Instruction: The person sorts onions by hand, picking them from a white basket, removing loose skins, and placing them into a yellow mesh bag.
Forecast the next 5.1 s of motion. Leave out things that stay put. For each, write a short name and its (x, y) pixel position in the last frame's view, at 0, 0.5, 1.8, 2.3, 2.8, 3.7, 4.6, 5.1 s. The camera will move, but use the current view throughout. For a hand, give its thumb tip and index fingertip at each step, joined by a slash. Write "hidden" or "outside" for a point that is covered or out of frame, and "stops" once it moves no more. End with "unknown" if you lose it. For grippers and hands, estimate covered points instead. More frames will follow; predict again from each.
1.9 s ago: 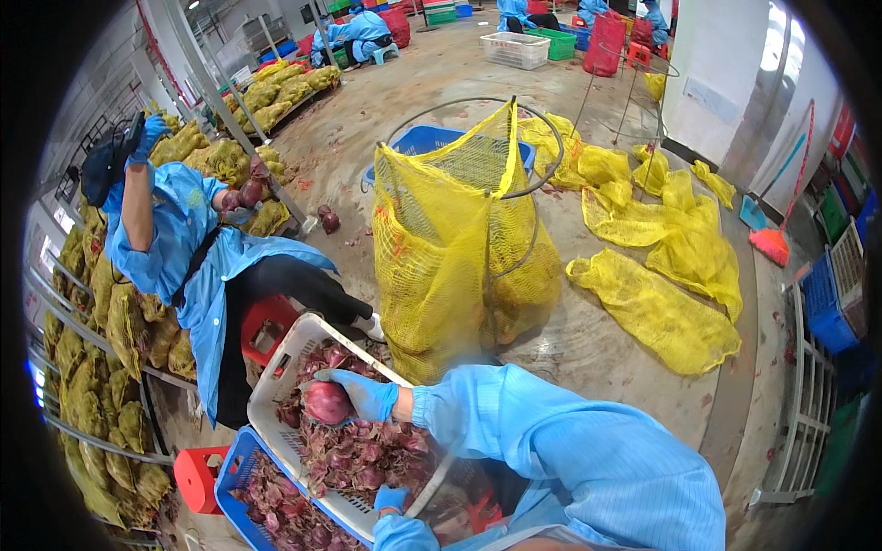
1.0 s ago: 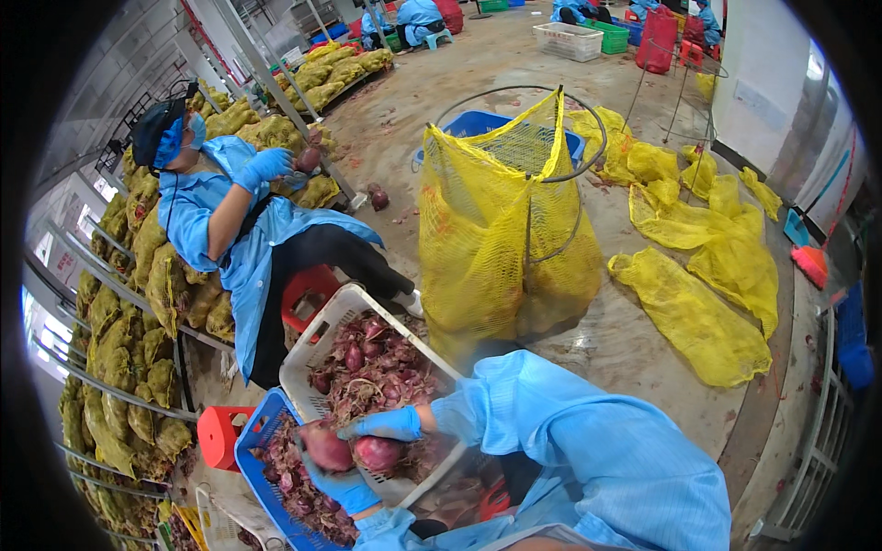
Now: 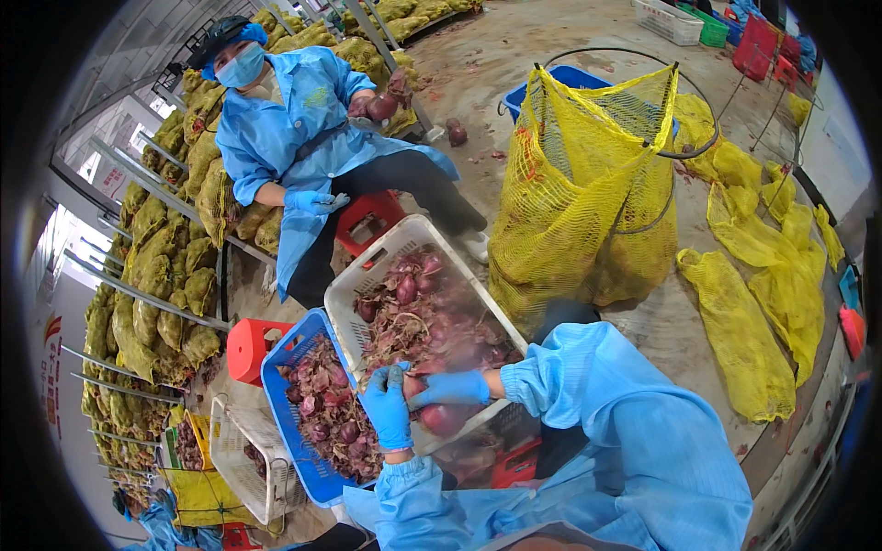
round red onion: (441, 416) (440, 410) (430, 411) (430, 400) (424, 367) (437, 400) (435, 396) (437, 406)
oval red onion: (411, 388) (405, 386) (401, 375) (393, 367) (387, 333) (404, 368) (390, 383) (398, 385)
left hand: (398, 368)/(402, 368) (367, 376)/(380, 368) (369, 372)/(374, 360) (377, 366)/(369, 349) (378, 379)/(362, 360) (376, 371)/(376, 356) (355, 381)/(373, 362) (370, 383)/(373, 369)
right hand: (408, 407)/(404, 407) (406, 394)/(396, 393) (396, 392)/(382, 389) (397, 375)/(387, 383) (406, 333)/(391, 334) (405, 389)/(395, 364) (401, 376)/(390, 365) (403, 393)/(392, 376)

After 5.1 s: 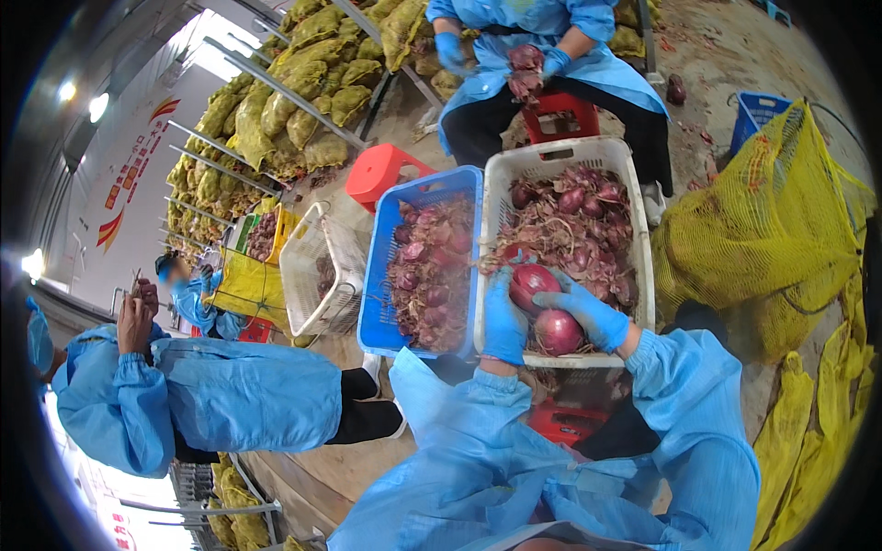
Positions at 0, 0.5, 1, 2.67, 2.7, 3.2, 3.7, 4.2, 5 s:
round red onion: (557, 331) (554, 325) (555, 269) (565, 288) (569, 289) (620, 322) (445, 259) (414, 303) (414, 303)
oval red onion: (532, 287) (532, 287) (502, 291) (539, 362) (538, 365) (534, 367) (526, 361) (554, 355) (674, 265)
left hand: (505, 268)/(513, 257) (501, 270)/(524, 261) (487, 275)/(498, 266) (522, 322)/(548, 321) (521, 327)/(547, 324) (515, 354)/(528, 347) (501, 346)/(518, 340) (518, 345)/(535, 333) (523, 346)/(538, 338)
right hand: (538, 299)/(531, 274) (558, 282)/(545, 275) (583, 244)/(565, 245) (549, 300)/(552, 271) (554, 298)/(556, 272) (614, 316)/(597, 318) (464, 304)/(464, 293) (555, 356)/(560, 343) (696, 269)/(676, 255)

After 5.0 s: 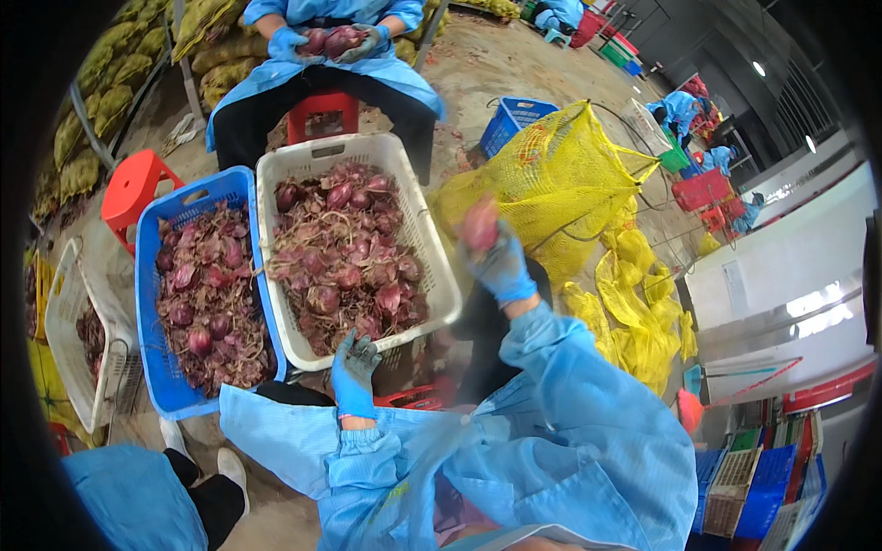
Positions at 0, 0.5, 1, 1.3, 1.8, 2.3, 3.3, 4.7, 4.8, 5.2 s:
oval red onion: (480, 225) (578, 162) (559, 181) (554, 190) hidden hidden hidden hidden hidden hidden
large dark red onion: (322, 298) (322, 298) (322, 298) (322, 298) (322, 298) (322, 298) (356, 307) (381, 345) (382, 342) (415, 322)
left hand: (342, 343)/(353, 331) (344, 345)/(356, 334) (345, 349)/(355, 338) (350, 344)/(361, 334) (314, 324)/(312, 319) (336, 319)/(332, 335) (333, 318)/(331, 333) (364, 340)/(361, 318) (366, 341)/(362, 318) (393, 340)/(387, 312)
right hand: (502, 223)/(479, 217) (593, 156)/(575, 154) (574, 167)/(558, 173) (567, 186)/(551, 189) (459, 224)/(453, 199) (363, 329)/(348, 317) (361, 299)/(355, 293) (399, 333)/(380, 317) (400, 328)/(382, 316) (413, 321)/(404, 304)

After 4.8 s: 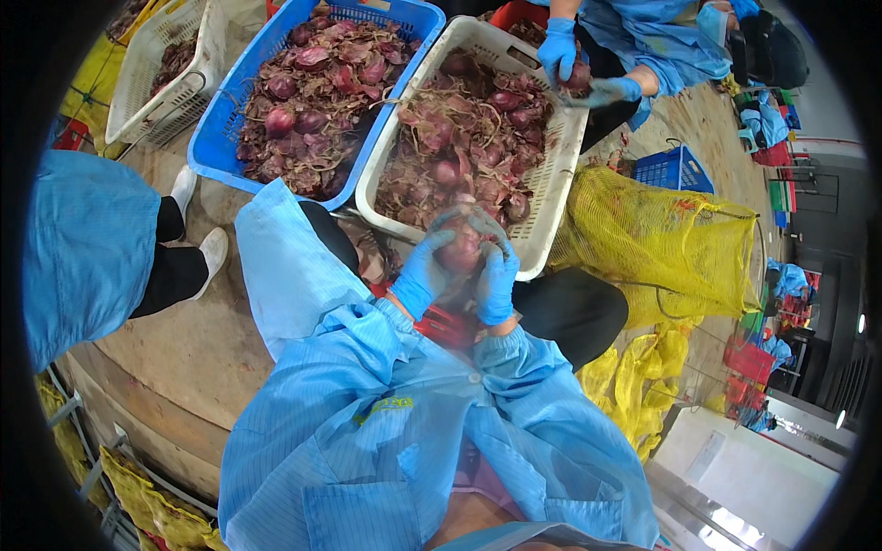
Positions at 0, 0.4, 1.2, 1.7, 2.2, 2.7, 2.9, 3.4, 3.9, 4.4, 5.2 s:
large dark red onion: (462, 248) (499, 254) (498, 237) (496, 237) (487, 242) (478, 256) (477, 252) (477, 253) (485, 247) (483, 244) (449, 264)
left hand: (447, 235)/(457, 212) (472, 254)/(484, 225) (441, 265)/(443, 233) (436, 263)/(440, 241) (429, 256)/(429, 242) (419, 246)/(416, 244) (425, 259)/(421, 253) (429, 261)/(429, 255) (429, 257)/(431, 247) (427, 248)/(424, 241) (438, 247)/(453, 250)
right hand: (484, 248)/(476, 225) (496, 252)/(498, 231) (526, 244)/(502, 226) (524, 243)/(498, 226) (514, 246)/(491, 232) (502, 252)/(480, 240) (499, 244)/(476, 234) (499, 238)/(472, 230) (511, 245)/(481, 234) (511, 231)/(484, 215) (470, 246)/(461, 233)

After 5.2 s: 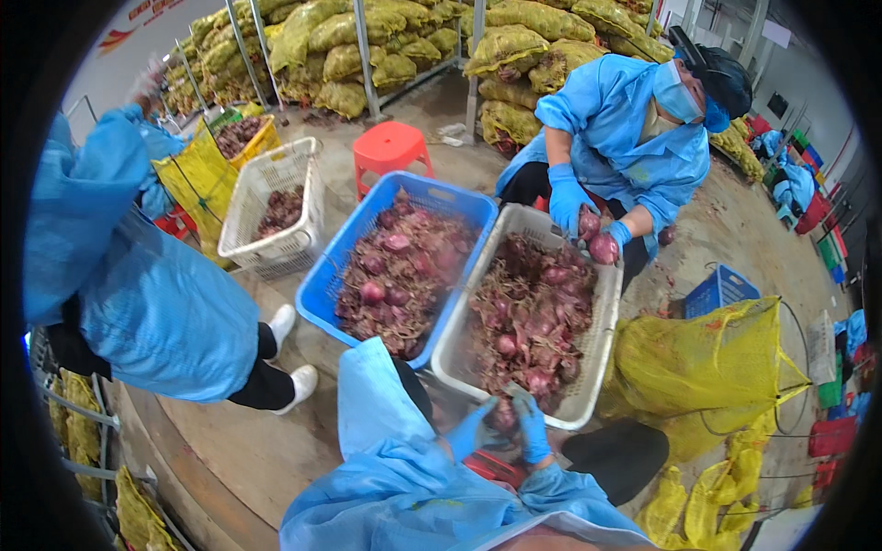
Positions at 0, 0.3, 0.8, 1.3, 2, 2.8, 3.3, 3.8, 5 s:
large dark red onion: (502, 415) (506, 415) (499, 411) (486, 401) (532, 409) (611, 385) (722, 353) hidden hidden
left hand: (494, 402)/(508, 406) (495, 401)/(504, 397) (486, 392)/(503, 392) (474, 383)/(495, 386) (502, 406)/(513, 395) (489, 394)/(504, 392) (488, 386)/(500, 385) (470, 356)/(468, 353) (478, 356)/(475, 353)
right hand: (521, 401)/(514, 391) (519, 406)/(519, 388) (495, 422)/(514, 386) (480, 410)/(497, 380) (554, 404)/(536, 394) (641, 393)/(619, 370) (720, 367)/(708, 346) (566, 377)/(549, 374) (520, 372)/(529, 352)

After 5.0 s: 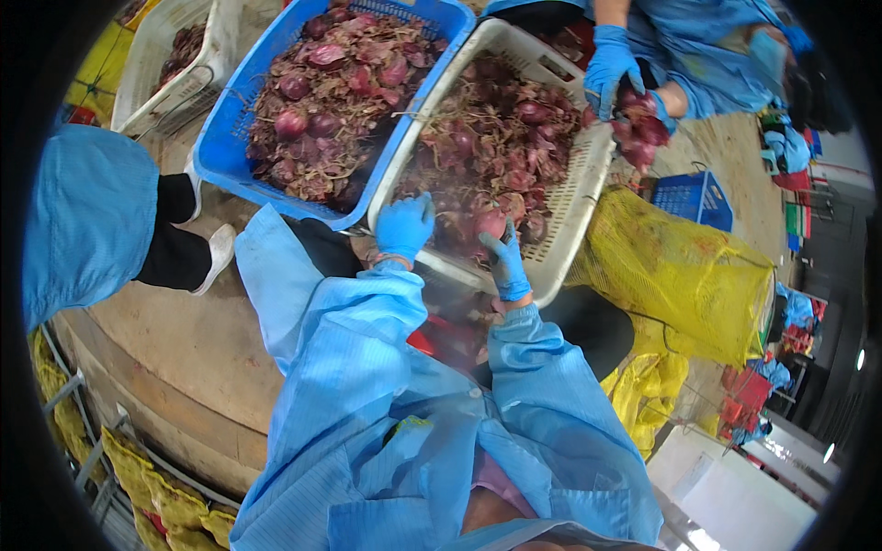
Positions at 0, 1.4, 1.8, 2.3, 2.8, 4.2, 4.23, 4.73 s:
small pinkish-red onion: (489, 225) (519, 277) (525, 282) (510, 286) (499, 275) (501, 270) (504, 271) (513, 280)
left hand: (432, 205)/(427, 199) (484, 256)/(496, 245) (475, 246)/(478, 226) (512, 316)/(515, 257) (487, 302)/(474, 288) (492, 278)/(489, 258) (492, 278)/(491, 260) (490, 289)/(502, 279)
right hand: (486, 235)/(497, 208) (522, 277)/(535, 256) (515, 282)/(532, 264) (533, 279)/(523, 267) (527, 279)/(521, 259) (530, 282)/(525, 255) (535, 281)/(528, 255) (546, 282)/(527, 259)

